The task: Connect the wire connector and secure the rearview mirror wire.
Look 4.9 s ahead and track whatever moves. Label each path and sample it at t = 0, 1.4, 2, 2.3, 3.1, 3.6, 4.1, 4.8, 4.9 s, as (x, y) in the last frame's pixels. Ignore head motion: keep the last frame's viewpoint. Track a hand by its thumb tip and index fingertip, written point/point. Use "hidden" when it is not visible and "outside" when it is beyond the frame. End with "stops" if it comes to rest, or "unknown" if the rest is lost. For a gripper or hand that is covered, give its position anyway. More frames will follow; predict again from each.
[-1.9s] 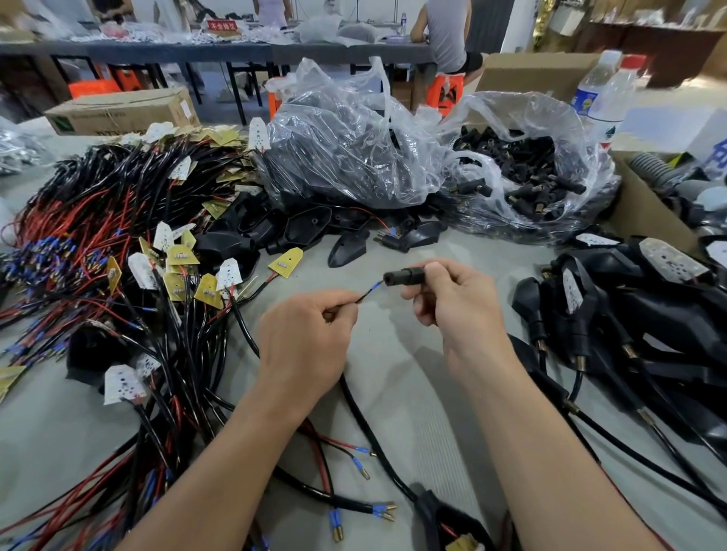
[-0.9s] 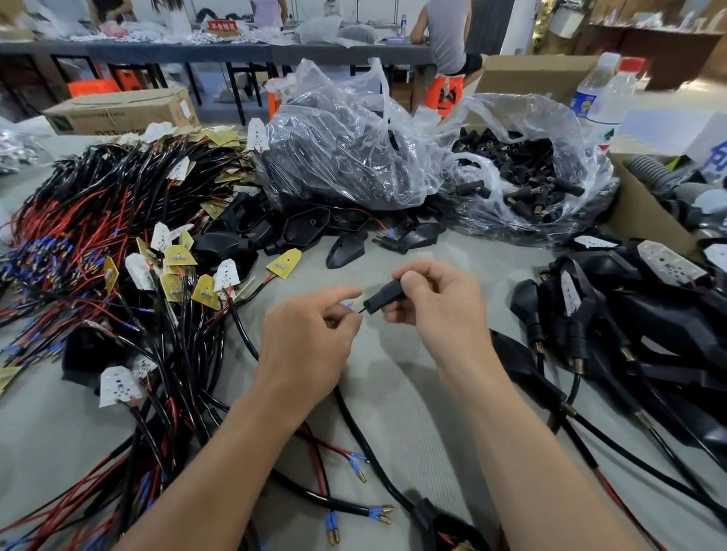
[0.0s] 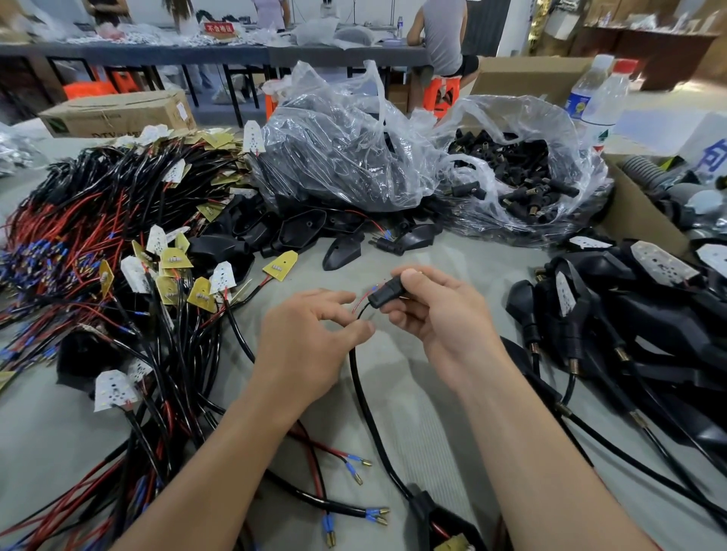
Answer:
black mirror housing with threaded cable: (441, 525) (455, 532) (462, 528) (462, 528) (454, 529) (454, 534) (450, 535) (427, 535) (430, 536)
black connector stem with threaded tip: (387, 293) (395, 296) (393, 296) (389, 299) (393, 291) (396, 287) (381, 294) (388, 311) (392, 310)
left hand: (370, 325)/(367, 323) (348, 297)/(364, 278) (349, 316)/(362, 323) (348, 316)/(357, 328) (347, 305)/(358, 298) (368, 305)/(371, 295) (356, 300)/(357, 303) (354, 321)/(342, 337) (362, 325)/(349, 343)
right hand: (401, 278)/(394, 275) (413, 269)/(398, 272) (412, 275)/(396, 274) (406, 278)/(392, 277) (411, 276)/(399, 276) (413, 269)/(407, 274) (397, 275)/(392, 278) (401, 289)/(401, 293) (406, 288)/(406, 291)

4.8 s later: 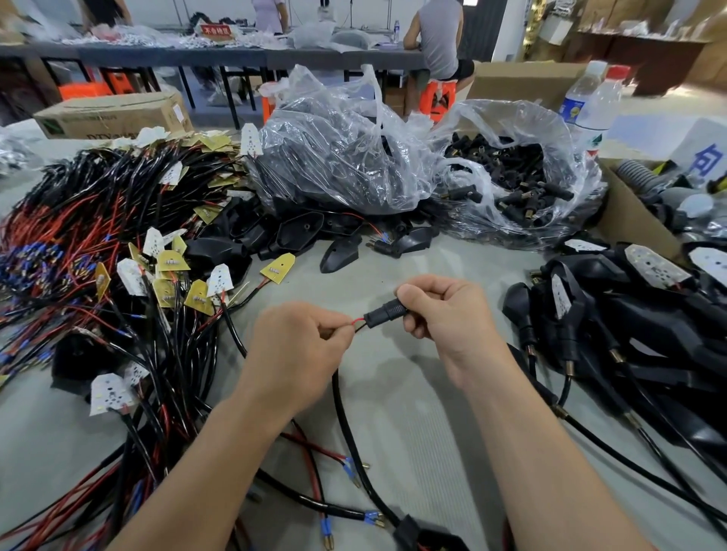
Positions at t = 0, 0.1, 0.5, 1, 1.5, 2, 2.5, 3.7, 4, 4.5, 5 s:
black mirror housing with threaded cable: (425, 536) (429, 536) (431, 537) (426, 534) (427, 533) (422, 533) (424, 535) (407, 548) (415, 539) (355, 505) (339, 431)
black connector stem with threaded tip: (386, 312) (390, 312) (384, 308) (391, 304) (382, 303) (375, 309) (381, 302) (403, 313) (409, 340) (410, 346) (372, 304)
left hand: (352, 323)/(340, 338) (360, 327)/(347, 345) (350, 326)/(341, 349) (357, 321)/(368, 326) (359, 316)/(353, 287) (362, 329)/(361, 288) (360, 321)/(362, 320) (398, 316)/(409, 361) (415, 356)/(377, 378) (401, 351)/(399, 397) (374, 309)/(387, 337)
right hand: (399, 291)/(398, 295) (404, 290)/(404, 293) (397, 286)/(391, 288) (402, 282)/(400, 285) (394, 281)/(390, 283) (386, 291)/(380, 285) (396, 282)/(390, 274) (426, 263)/(418, 268) (453, 262)/(450, 269) (504, 249)/(500, 253) (376, 285)/(363, 297)

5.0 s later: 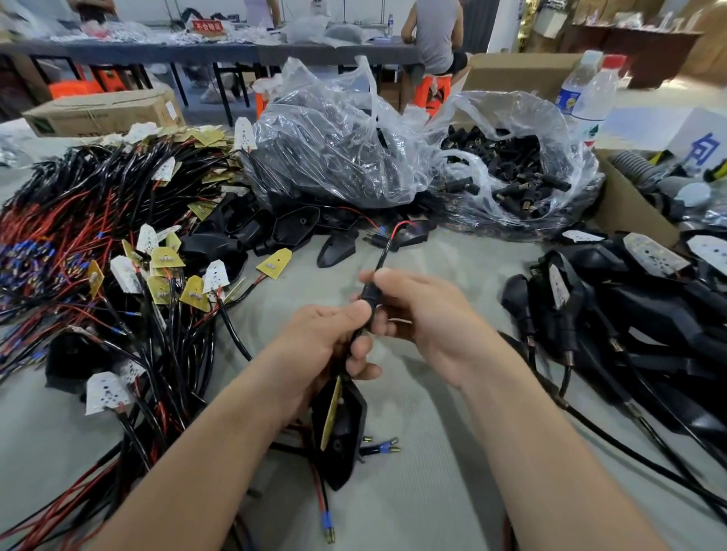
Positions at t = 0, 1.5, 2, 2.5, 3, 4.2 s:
black mirror housing with threaded cable: (338, 426) (357, 322) (361, 324) (358, 330) (356, 328) (348, 319)
black connector stem with threaded tip: (370, 298) (408, 282) (402, 294) (398, 302) (392, 307) (381, 290)
left hand: (372, 303)/(386, 331) (374, 359)/(391, 311) (378, 361)/(400, 317) (374, 364)/(395, 324) (354, 351)/(387, 314) (363, 361)/(384, 308)
right hand: (373, 279)/(360, 291) (399, 265)/(413, 272) (390, 258)/(418, 296) (393, 262)/(413, 313) (392, 261)/(422, 305) (396, 286)/(383, 280)

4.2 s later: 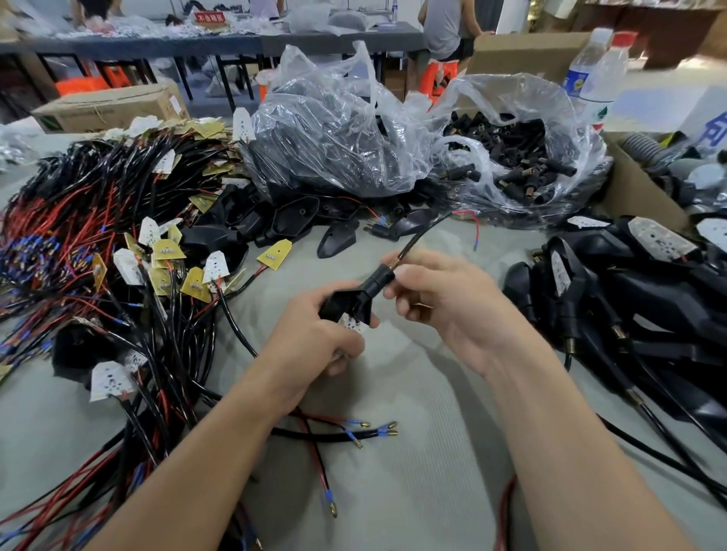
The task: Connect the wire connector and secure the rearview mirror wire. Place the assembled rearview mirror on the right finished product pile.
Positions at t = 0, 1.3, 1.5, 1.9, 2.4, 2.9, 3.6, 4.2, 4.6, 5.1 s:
black mirror housing with threaded cable: (346, 308) (333, 268) (338, 264) (325, 277) (331, 280) (249, 257) (654, 318) (625, 280) (644, 241) (612, 238)
black connector stem with threaded tip: (379, 278) (394, 263) (399, 253) (390, 265) (398, 262) (347, 227) hidden hidden hidden (596, 280)
left hand: (362, 349)/(382, 296) (321, 279)/(308, 272) (320, 281)/(312, 267) (330, 288)/(336, 280) (344, 287)/(356, 285) (290, 259)/(320, 262) (553, 335)/(551, 282) (541, 332)/(536, 261) (412, 292)/(418, 262) (407, 306)/(423, 276)
right hand: (394, 274)/(382, 269) (393, 266)/(391, 259) (397, 259)/(396, 250) (428, 238)/(412, 253) (455, 222)/(432, 265) (408, 207)/(396, 204) (685, 372)/(683, 350) (582, 210)/(577, 214) (552, 244)/(588, 251) (547, 244)/(559, 243)

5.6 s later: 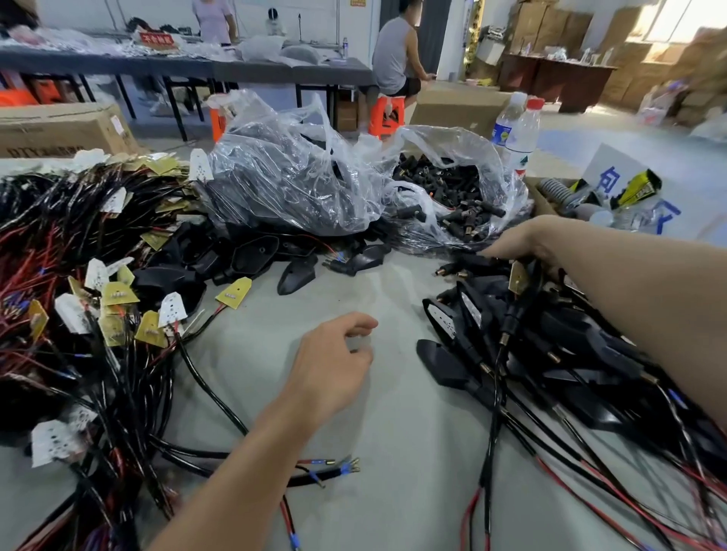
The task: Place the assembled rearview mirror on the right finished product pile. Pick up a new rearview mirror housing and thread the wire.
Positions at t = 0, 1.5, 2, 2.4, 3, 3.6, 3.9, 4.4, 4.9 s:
black connector stem with threaded tip: (453, 268) (385, 289) (311, 310) (332, 313) stops
black cable with white LED board: (210, 391) (210, 391) (222, 409) (245, 401) (330, 274) (389, 262) (389, 258) (359, 281) (317, 282)
black mirror housing shell: (296, 275) (296, 275) (296, 275) (296, 275) (296, 275) (296, 275) (303, 269) (306, 314) (274, 294)
left hand: (359, 349)/(377, 323) (377, 315)/(395, 298) (193, 345)/(207, 336) (246, 345)/(224, 309) (289, 320)/(294, 337) (297, 308)/(288, 327) (310, 283)/(290, 265) (304, 306)/(313, 316) (280, 318)/(290, 270)
right hand: (474, 277)/(498, 288) (397, 294)/(386, 287) (316, 319)/(312, 314) (253, 358)/(274, 372) (325, 303)/(331, 314) (368, 278)/(358, 282) (360, 289)/(349, 290) (350, 314)/(335, 296) (316, 312)/(313, 329)

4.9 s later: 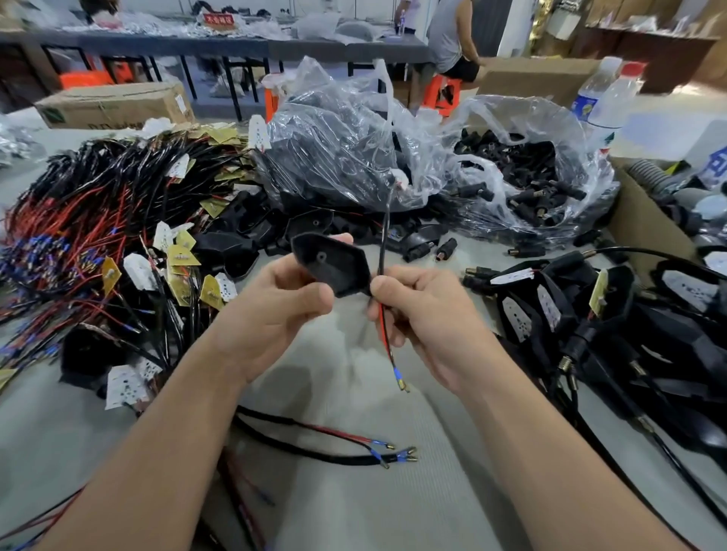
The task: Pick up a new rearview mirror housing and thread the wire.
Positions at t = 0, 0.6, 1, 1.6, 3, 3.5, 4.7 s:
black cable with white LED board: (383, 252) (482, 209) (468, 232) (467, 244) (475, 254) (466, 260) (377, 262)
black mirror housing shell: (333, 264) (359, 311) (373, 315) (356, 291) (366, 303) (363, 287) (454, 259)
left hand: (340, 289)/(349, 241) (355, 297)/(376, 302) (367, 314)/(380, 297) (362, 301)/(367, 274) (370, 305)/(377, 279) (344, 275)/(377, 296) (317, 266)/(322, 271)
right hand: (372, 287)/(370, 305) (419, 263)/(411, 256) (412, 263)/(405, 260) (400, 267)/(399, 270) (391, 269)/(390, 274) (376, 277)/(371, 306) (451, 265)/(447, 265)

